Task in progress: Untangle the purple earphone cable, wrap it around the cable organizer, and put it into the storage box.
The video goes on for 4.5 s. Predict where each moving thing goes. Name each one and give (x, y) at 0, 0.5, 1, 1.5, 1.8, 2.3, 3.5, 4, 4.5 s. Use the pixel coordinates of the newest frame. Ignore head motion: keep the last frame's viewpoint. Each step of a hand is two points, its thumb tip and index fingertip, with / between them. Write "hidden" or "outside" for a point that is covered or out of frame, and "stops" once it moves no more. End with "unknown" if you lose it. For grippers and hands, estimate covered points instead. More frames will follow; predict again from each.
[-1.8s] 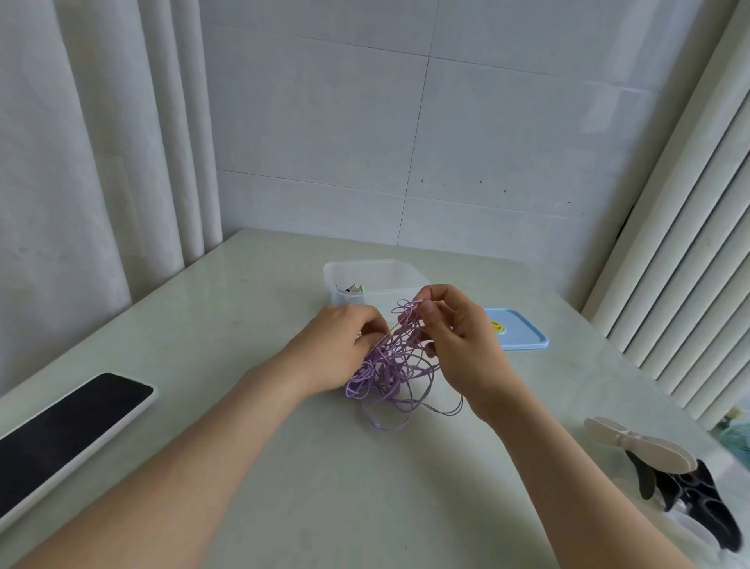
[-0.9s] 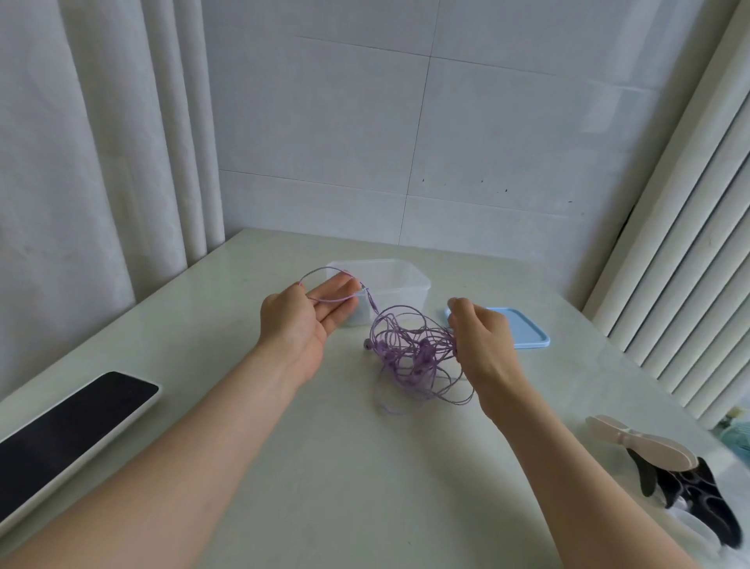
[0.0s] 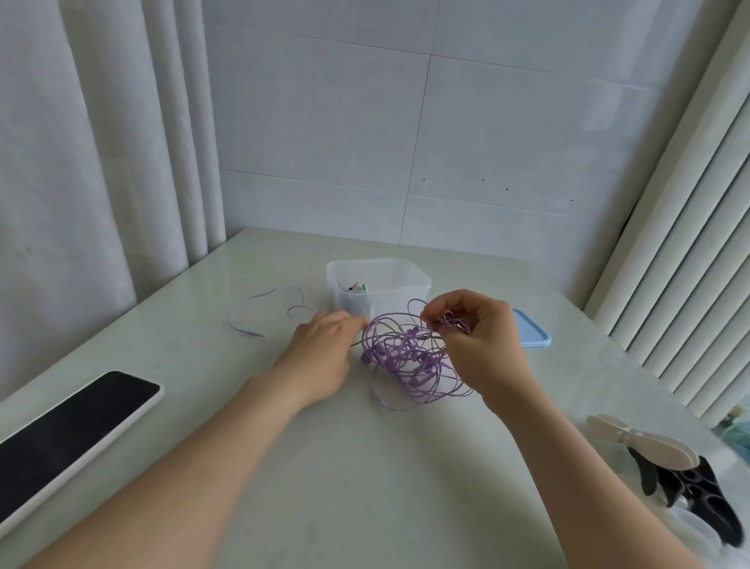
tangled purple earphone cable: (410, 355) (412, 344) (417, 363) (403, 341) (386, 344) (397, 348) (388, 356) (393, 340) (391, 352)
left hand: (338, 345)/(366, 332) (358, 299)/(380, 306) (407, 349)/(410, 351) (381, 311)/(389, 312) (368, 309)/(393, 304) (372, 334)/(389, 311) (373, 338)/(385, 344) (370, 337)/(396, 323) (399, 308)/(395, 332)
right hand: (456, 336)/(428, 316) (457, 301)/(453, 293) (443, 295)/(444, 287) (449, 298)/(432, 290) (394, 316)/(397, 326) (410, 355)/(394, 315) (392, 352)/(397, 356) (401, 327)/(401, 334) (400, 321)/(399, 323)

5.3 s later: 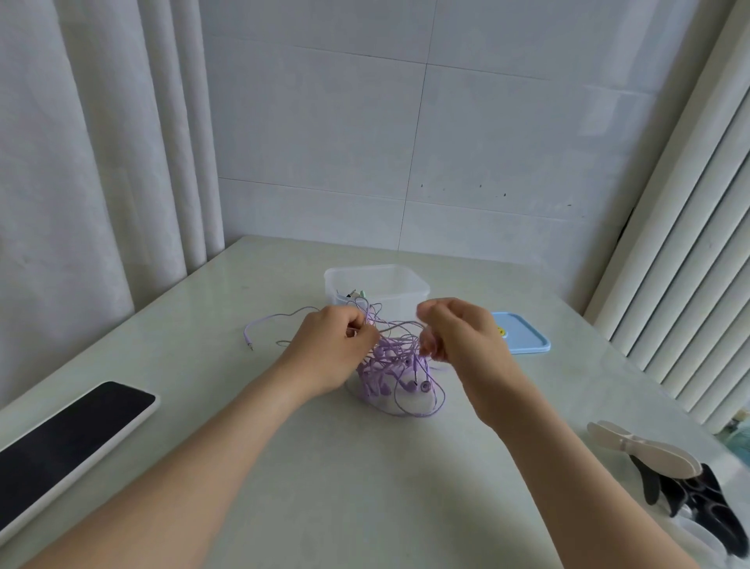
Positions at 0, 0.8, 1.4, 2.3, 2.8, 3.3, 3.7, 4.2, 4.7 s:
tangled purple earphone cable: (393, 364) (393, 353) (389, 367) (396, 358) (389, 358) (389, 357) (380, 345) (380, 352) (374, 356)
left hand: (368, 328)/(353, 348) (357, 319)/(346, 337) (380, 319)/(374, 337) (369, 317)/(364, 334) (367, 310)/(366, 328) (367, 308)/(365, 326) (336, 296)/(337, 312) (372, 304)/(379, 319) (349, 344)/(388, 311)
right hand: (423, 314)/(420, 315) (495, 307)/(482, 300) (401, 328)/(413, 362) (483, 290)/(471, 291) (413, 329)/(411, 327) (422, 316)/(420, 320) (491, 292)/(483, 282) (461, 350)/(482, 353) (406, 344)/(381, 340)

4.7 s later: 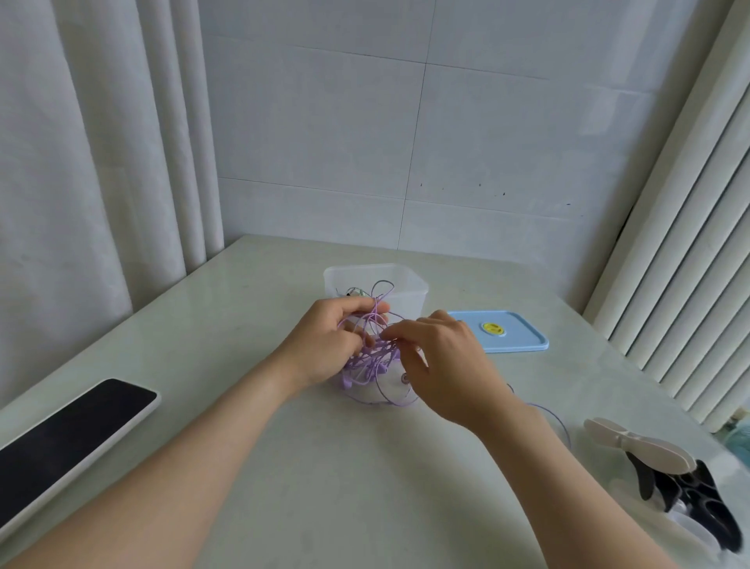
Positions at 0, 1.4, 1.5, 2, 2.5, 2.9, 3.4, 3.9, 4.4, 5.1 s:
tangled purple earphone cable: (373, 354) (393, 343) (397, 342) (400, 340) (395, 341) (411, 342) (398, 340) (405, 339) stops
left hand: (348, 342)/(386, 309) (343, 268)/(353, 275) (343, 268)/(348, 281) (391, 340)/(383, 333) (362, 270)/(366, 285) (413, 346)/(393, 341) (356, 282)/(355, 286) (398, 353)/(374, 344) (363, 287)/(364, 297) (347, 341)/(366, 339)
right hand: (404, 342)/(380, 338) (420, 330)/(413, 348) (423, 332)/(415, 349) (428, 319)/(419, 340) (427, 320)/(421, 338) (447, 319)/(436, 332) (440, 317)/(432, 332) (455, 315)/(445, 326) (461, 317)/(451, 326) (454, 288)/(449, 293)

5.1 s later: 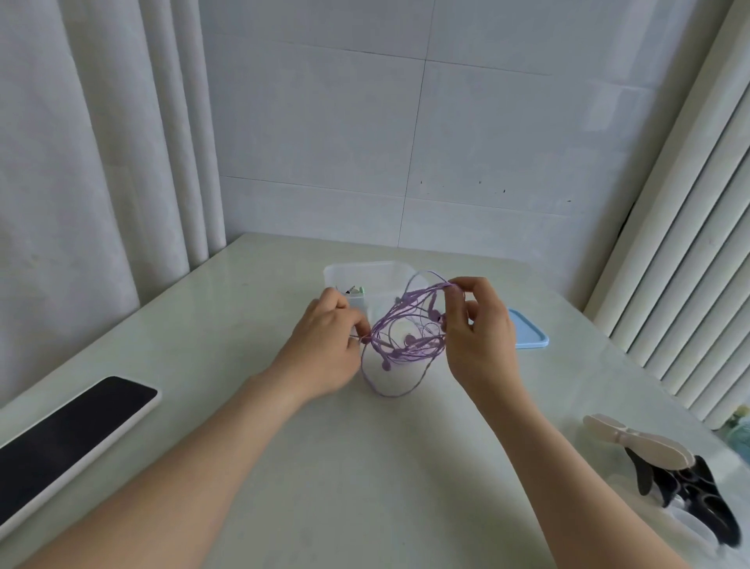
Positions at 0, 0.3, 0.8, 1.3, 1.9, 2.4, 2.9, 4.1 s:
tangled purple earphone cable: (407, 332) (412, 335) (396, 333) (403, 329) (398, 346) (418, 347) (423, 359) (405, 354)
left hand: (347, 338)/(366, 336) (379, 341)/(375, 343) (388, 335)/(382, 344) (379, 324)/(373, 344) (353, 338)/(336, 341) (305, 333)/(322, 320) (408, 327)/(398, 341) (358, 315)/(350, 325)
right hand: (453, 285)/(448, 290) (450, 303)/(440, 288) (402, 333)/(391, 317) (393, 334)/(396, 354) (428, 324)/(404, 322) (494, 295)/(473, 287) (446, 280)/(434, 290) (492, 279)/(480, 275)

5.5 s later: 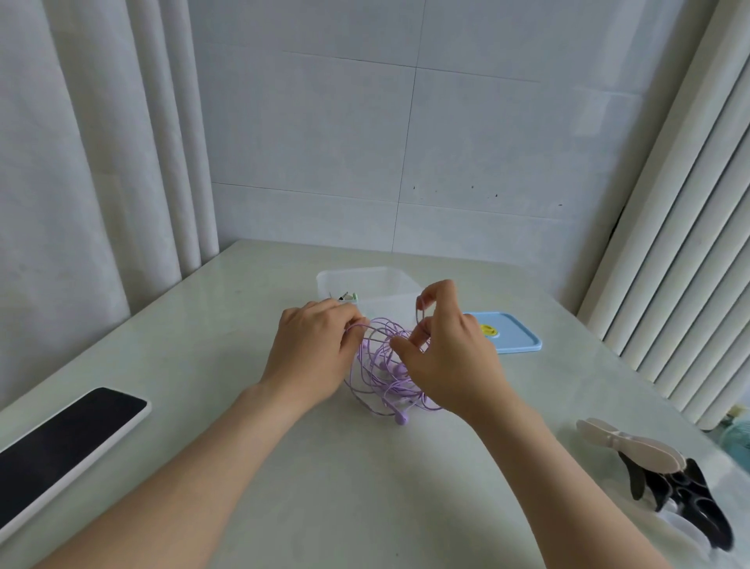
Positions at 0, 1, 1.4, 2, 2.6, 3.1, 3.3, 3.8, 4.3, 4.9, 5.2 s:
tangled purple earphone cable: (387, 366) (416, 374) (388, 360) (376, 352) (374, 354) (366, 367) (350, 353) (354, 345) (348, 347) (352, 346) (357, 344)
left hand: (364, 322)/(361, 333) (416, 361)/(405, 358) (381, 373)/(364, 349) (365, 365)/(350, 355) (364, 356)/(366, 321) (356, 326)/(350, 344) (330, 288)/(332, 323) (357, 297)/(327, 308) (332, 284)/(331, 304) (326, 278)/(319, 297) (339, 283)/(324, 305)
right hand: (395, 334)/(424, 309) (479, 296)/(477, 285) (464, 290)/(439, 319) (487, 380)/(484, 369) (400, 367)/(386, 357) (390, 354)/(392, 350) (392, 336)/(396, 338) (421, 327)/(402, 325) (405, 335)/(386, 340) (403, 329)/(396, 340) (429, 318)/(433, 323)

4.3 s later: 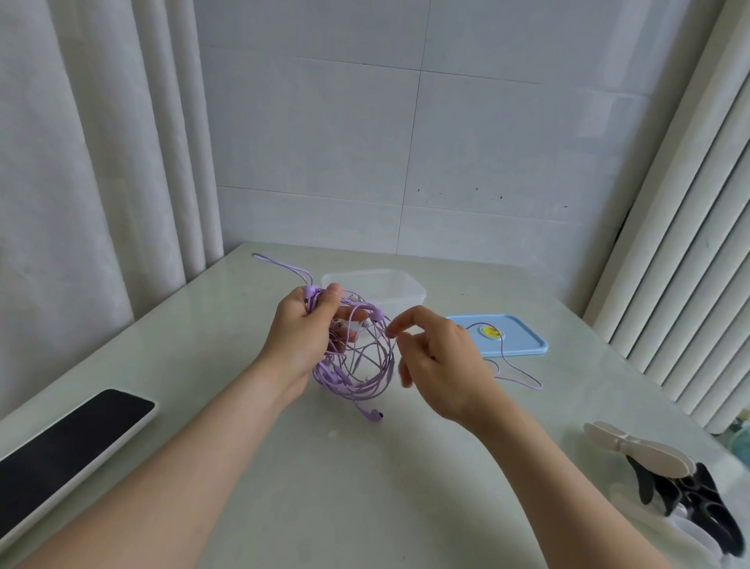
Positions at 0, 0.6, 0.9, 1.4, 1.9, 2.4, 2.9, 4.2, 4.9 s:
tangled purple earphone cable: (354, 350) (357, 349) (363, 346) (366, 351) (365, 355) (364, 365) (337, 356) (378, 379) (329, 368)
left hand: (337, 287)/(337, 307) (332, 280)/(325, 299) (345, 285)/(330, 308) (352, 282)/(347, 333) (376, 314)/(335, 322) (338, 328)/(322, 281) (406, 357)/(412, 347) (363, 362)/(367, 346) (453, 385)/(473, 390)
right hand: (411, 338)/(392, 342) (409, 332)/(402, 342) (435, 320)/(439, 325) (466, 304)/(449, 303) (489, 308)/(472, 305) (486, 303)/(474, 299) (501, 308)/(489, 301) (411, 378)/(420, 416) (602, 427)/(601, 410)

